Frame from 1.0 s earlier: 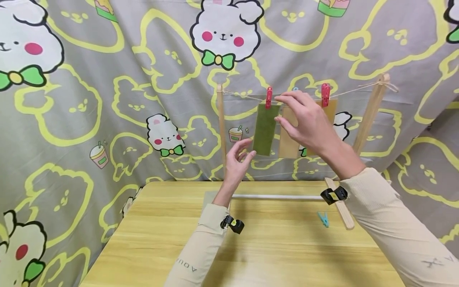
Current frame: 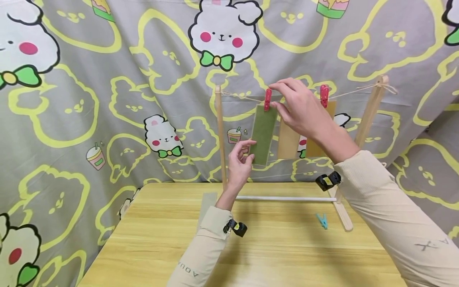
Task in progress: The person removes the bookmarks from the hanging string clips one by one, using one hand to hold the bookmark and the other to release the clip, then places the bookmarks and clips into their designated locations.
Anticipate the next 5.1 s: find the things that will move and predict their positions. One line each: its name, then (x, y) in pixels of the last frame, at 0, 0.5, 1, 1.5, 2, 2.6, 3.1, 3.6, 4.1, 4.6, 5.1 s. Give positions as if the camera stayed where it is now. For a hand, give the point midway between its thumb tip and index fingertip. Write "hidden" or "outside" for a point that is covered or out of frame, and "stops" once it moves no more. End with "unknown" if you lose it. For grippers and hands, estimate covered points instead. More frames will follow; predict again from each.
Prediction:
green bookmark: (263, 135) (262, 135) (262, 135) (262, 135) (261, 135) (256, 138) (255, 143) (253, 146) (252, 150) (249, 155) (243, 162)
red clothespin: (268, 100) (267, 99) (267, 100) (267, 100) (268, 97) (271, 85) (277, 84) (282, 93) (287, 105) (291, 119) (295, 129)
left hand: (255, 150) (252, 150) (252, 151) (251, 150) (251, 150) (247, 153) (248, 158) (245, 162) (244, 165) (241, 171) (235, 178)
right hand: (272, 95) (271, 88) (267, 91) (267, 88) (269, 85) (274, 73) (280, 74) (286, 84) (293, 97) (299, 112) (304, 125)

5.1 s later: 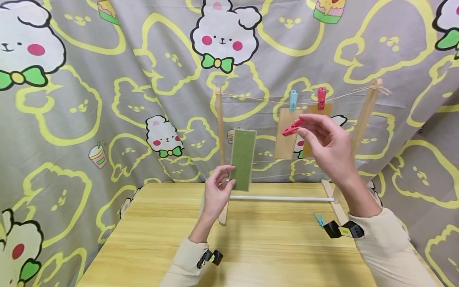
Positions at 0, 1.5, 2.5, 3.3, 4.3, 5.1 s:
green bookmark: (242, 160) (216, 172) (204, 173) (195, 176) (193, 181) (191, 186)
red clothespin: (293, 128) (312, 163) (317, 173) (316, 177) (313, 182) (310, 187)
left hand: (234, 176) (211, 189) (197, 190) (190, 191) (187, 195) (184, 199)
right hand: (301, 125) (325, 163) (330, 173) (325, 174) (319, 178) (315, 181)

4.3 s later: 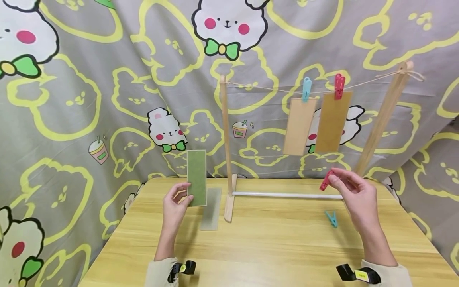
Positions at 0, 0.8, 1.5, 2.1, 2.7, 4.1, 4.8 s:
green bookmark: (196, 178) (195, 182) (195, 190) (193, 194) (194, 198) (194, 206) (194, 208)
red clothespin: (327, 180) (323, 185) (321, 188) (319, 193) (317, 198) (314, 210) (312, 213)
left hand: (190, 192) (188, 196) (186, 202) (184, 203) (185, 207) (186, 214) (186, 216)
right hand: (334, 176) (329, 179) (327, 183) (324, 187) (321, 190) (313, 201) (310, 205)

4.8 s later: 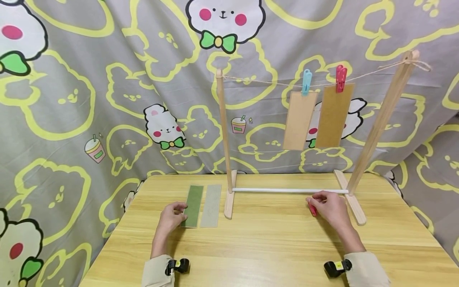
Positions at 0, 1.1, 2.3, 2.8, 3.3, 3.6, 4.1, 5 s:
left hand: (185, 214) (186, 215) (184, 199) (188, 196) (195, 193) (201, 192) (210, 192) (226, 185)
right hand: (311, 201) (311, 207) (315, 194) (317, 190) (319, 186) (320, 185) (322, 182) (326, 177)

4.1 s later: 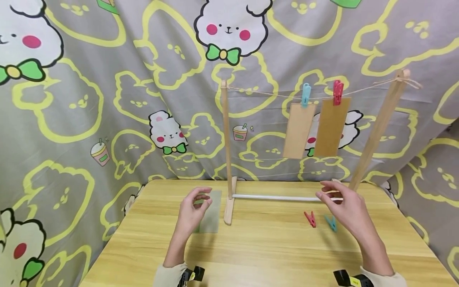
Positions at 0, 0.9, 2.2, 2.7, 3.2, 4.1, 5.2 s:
left hand: (211, 197) (227, 191) (257, 173) (263, 169) (270, 167) (278, 161) (291, 151)
right hand: (320, 189) (323, 184) (330, 165) (326, 161) (327, 155) (330, 137) (322, 112)

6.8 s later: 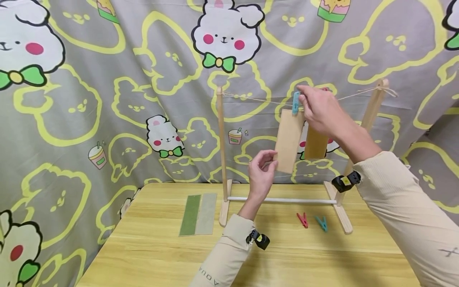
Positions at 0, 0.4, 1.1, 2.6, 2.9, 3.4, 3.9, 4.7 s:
light tan bookmark: (288, 141) (288, 142) (287, 143) (279, 143) (274, 143) (269, 145) (265, 146) (258, 147)
light blue clothespin: (296, 103) (295, 103) (295, 105) (299, 93) (301, 91) (308, 91) (313, 97) (320, 111)
left hand: (278, 157) (277, 158) (275, 158) (267, 160) (263, 160) (260, 163) (255, 163) (248, 165)
right hand: (299, 90) (298, 88) (296, 94) (305, 80) (308, 79) (314, 85) (321, 91) (330, 107)

